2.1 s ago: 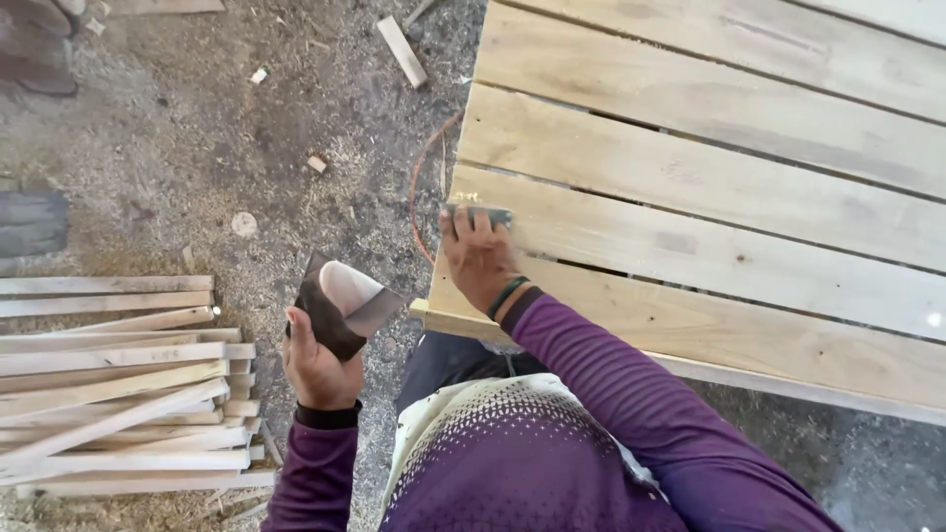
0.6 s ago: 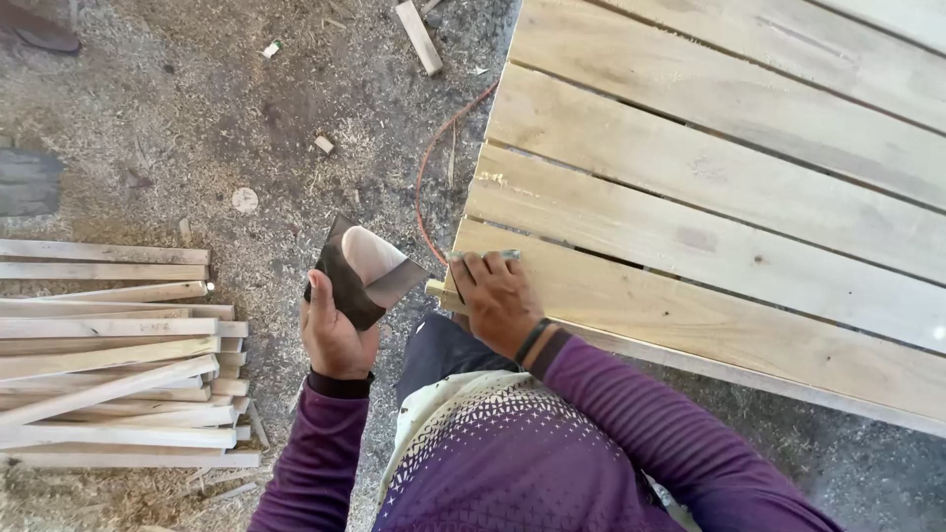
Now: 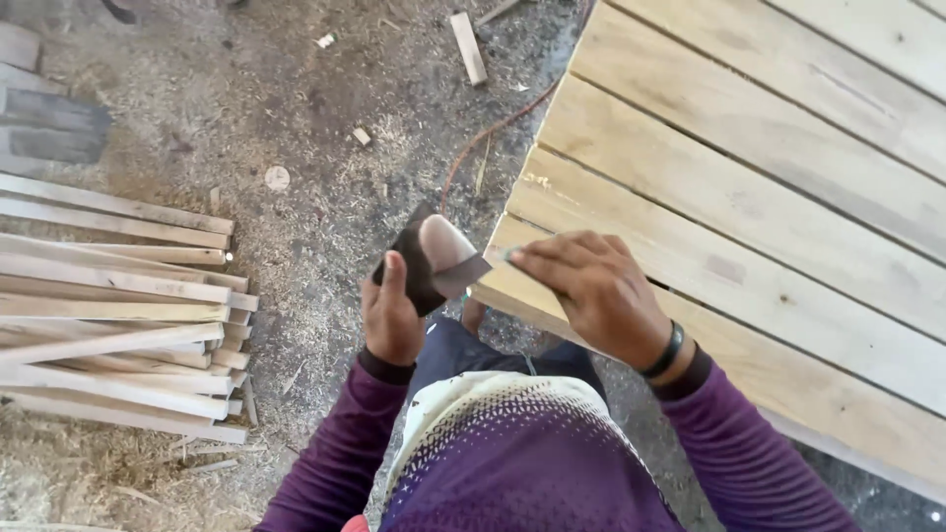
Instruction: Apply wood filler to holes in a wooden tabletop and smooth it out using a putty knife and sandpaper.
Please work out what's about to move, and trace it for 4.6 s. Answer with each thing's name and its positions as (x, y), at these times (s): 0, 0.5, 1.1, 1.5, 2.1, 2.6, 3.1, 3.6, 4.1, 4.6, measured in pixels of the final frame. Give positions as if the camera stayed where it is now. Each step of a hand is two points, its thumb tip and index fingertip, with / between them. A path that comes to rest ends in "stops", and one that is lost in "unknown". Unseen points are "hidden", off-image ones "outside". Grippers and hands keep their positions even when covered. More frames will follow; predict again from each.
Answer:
wide dark steel putty blade: (433, 260) (404, 228) (425, 222) (431, 222) (487, 198) (524, 210) (601, 230) (743, 316) (725, 335) (705, 341)
small greenish putty scraper: (535, 259) (547, 257) (599, 275) (500, 269) (709, 349) (709, 351) (872, 429) (873, 435) (903, 370) (932, 360)
left hand: (381, 250)/(420, 235) (362, 231)/(402, 226) (377, 214)/(404, 188) (394, 200)/(419, 185) (459, 172)/(479, 160) (509, 181)/(526, 170) (603, 207)/(595, 187) (766, 309)/(736, 268) (744, 337)/(708, 294) (715, 344)/(690, 299)
right hand: (538, 273)/(516, 250) (534, 280)/(511, 259) (577, 286)/(566, 259) (490, 275)/(491, 272) (690, 362)/(691, 334) (698, 352)/(697, 331) (861, 431)/(849, 400) (868, 443)/(855, 415) (889, 381)/(883, 354) (912, 362)/(912, 346)

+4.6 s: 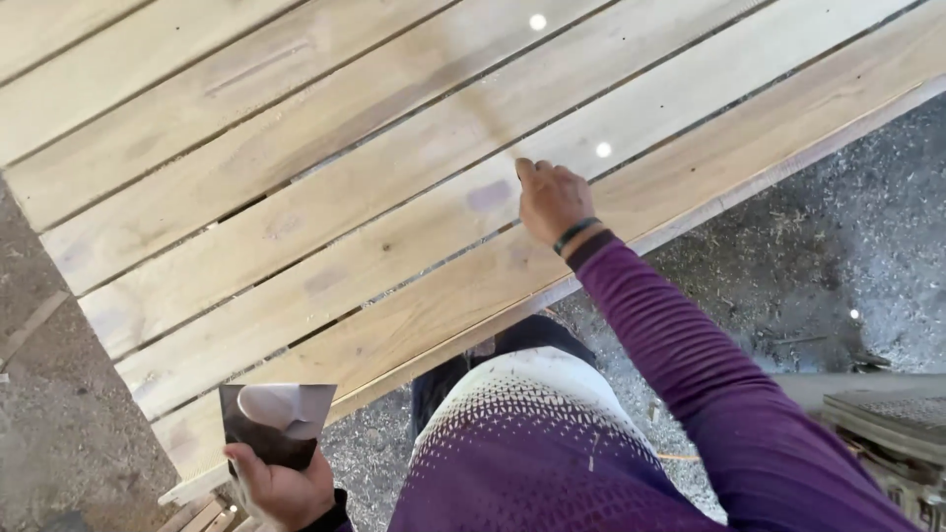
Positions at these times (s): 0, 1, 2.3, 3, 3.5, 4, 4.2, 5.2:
wide dark steel putty blade: (275, 424) (592, 343) (636, 186) (576, 186) (549, 176) (535, 169) (523, 171) (490, 206)
small greenish putty scraper: (538, 171) (503, 350) (745, 160) (728, 162) (712, 112) (668, 26) (663, 39) outside
left hand: (221, 462)/(239, 406) (494, 401)/(492, 351) (605, 184)/(604, 168) (544, 183)/(542, 167) (513, 173)/(515, 158) (496, 170)/(503, 159) (484, 172)/(492, 160) (449, 203)/(461, 196)
right hand: (525, 192)/(517, 177) (613, 335)/(580, 298) (748, 179)/(719, 166) (735, 167)/(701, 161) (715, 117)/(685, 109) (669, 41)/(643, 38) (664, 45)/(636, 41) outside

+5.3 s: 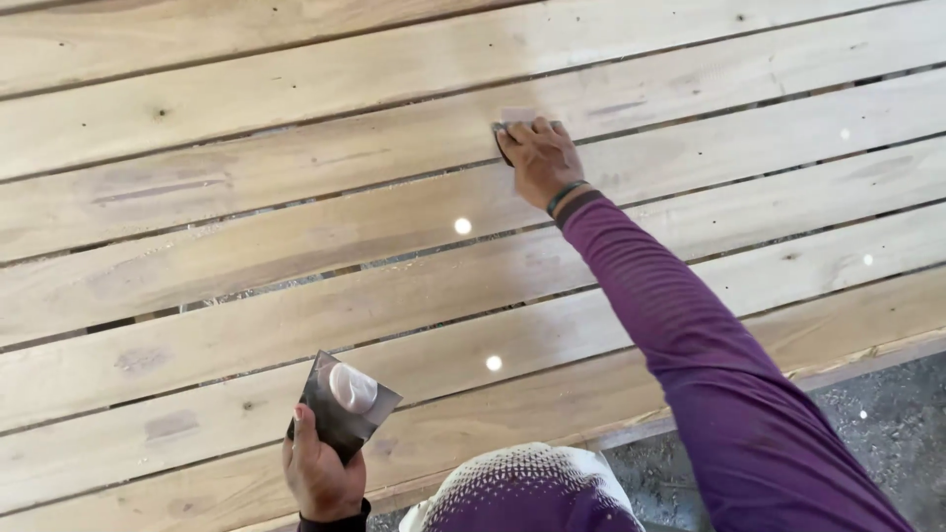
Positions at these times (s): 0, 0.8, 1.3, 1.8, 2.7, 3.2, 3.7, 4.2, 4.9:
wide dark steel putty blade: (344, 406) (322, 406) (402, 361) (853, 435) (785, 413) (713, 407) (691, 404) (631, 368) (605, 335)
small greenish putty scraper: (516, 139) (509, 44) (560, 262) (798, 424) (852, 442) (767, 370) (763, 371) (758, 307) (750, 154)
left hand: (294, 410)/(320, 385) (272, 409)/(299, 385) (375, 402)/(384, 351) (792, 470)/(793, 425) (765, 413)/(766, 394) (683, 414)/(691, 392) (662, 410)/(664, 385) (601, 375)/(605, 351) (572, 345)/(580, 330)
right hand: (525, 156)/(504, 133) (509, 57)/(487, 34) (575, 254)/(563, 222) (863, 433)/(836, 401) (856, 466)/(828, 454) (773, 384)/(751, 369) (766, 371)/(735, 362) (764, 310)/(737, 300) (748, 175)/(718, 171)

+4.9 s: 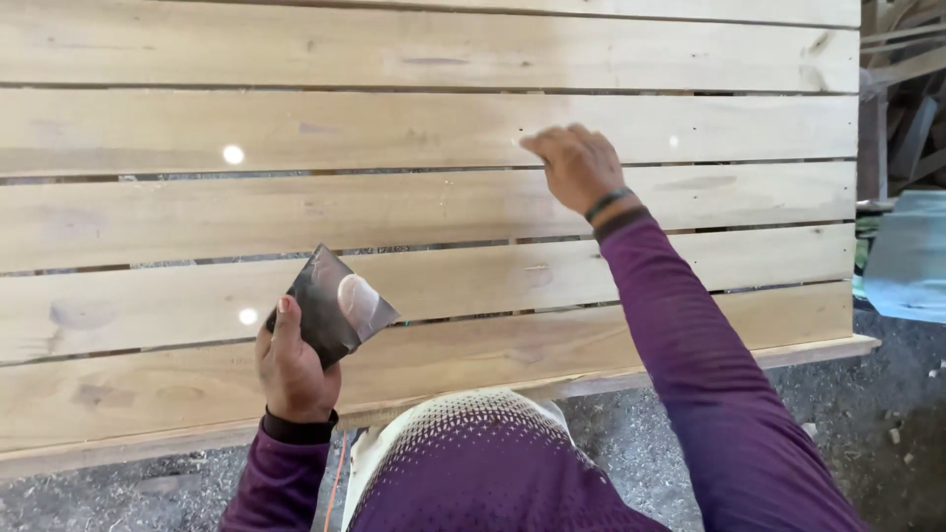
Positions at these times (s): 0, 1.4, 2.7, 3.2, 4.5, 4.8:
wide dark steel putty blade: (333, 304) (319, 318) (490, 291) (438, 309) (363, 319) (380, 323)
small greenish putty scraper: (550, 145) (600, 14) (451, 279) (506, 350) (543, 386) (704, 337)
left hand: (276, 307)/(306, 295) (264, 304)/(292, 298) (419, 351)/(416, 296) (432, 329)/(438, 317) (328, 293)/(355, 286) (346, 298)/(370, 290)
right hand: (547, 168)/(521, 158) (605, 11)/(587, 5) (512, 266)/(485, 246) (542, 375)/(547, 337) (551, 389)/(530, 373) (694, 341)/(680, 321)

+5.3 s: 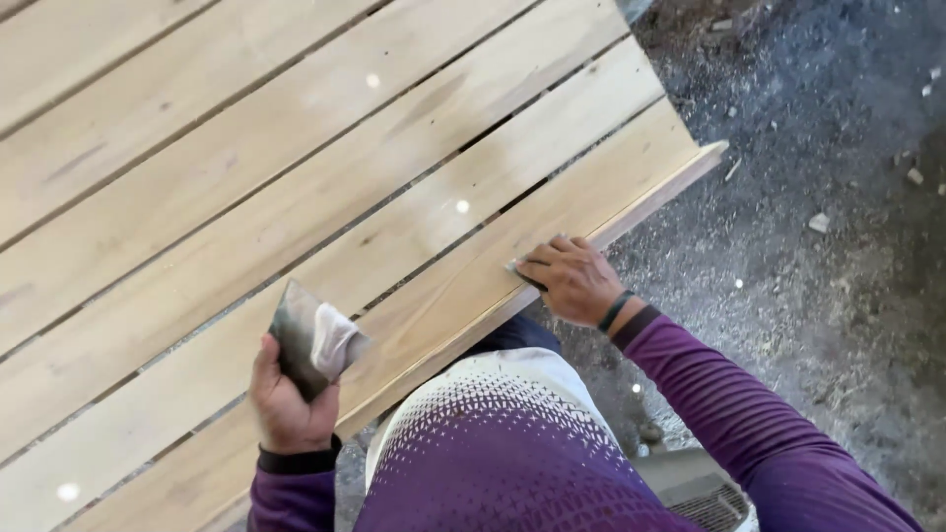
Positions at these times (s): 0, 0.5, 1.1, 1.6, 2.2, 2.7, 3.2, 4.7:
wide dark steel putty blade: (315, 338) (447, 253) (419, 274) (395, 292) (359, 302) (348, 281) (276, 231) (296, 305)
small greenish putty scraper: (532, 272) (514, 259) (537, 236) (501, 172) (442, 102) (406, 161) (421, 123) outside
left hand: (257, 334)/(284, 311) (417, 263)/(439, 259) (384, 282)/(402, 262) (359, 306)/(374, 282) (323, 323)/(334, 295) (309, 299)/(321, 273) (242, 259)/(263, 230) (256, 327)/(272, 305)
right hand: (543, 273)/(519, 260) (540, 307)/(500, 297) (546, 261)/(514, 242) (506, 196)/(479, 187) (446, 127)/(416, 119) (424, 162)/(401, 169) (429, 137)/(402, 149) outside

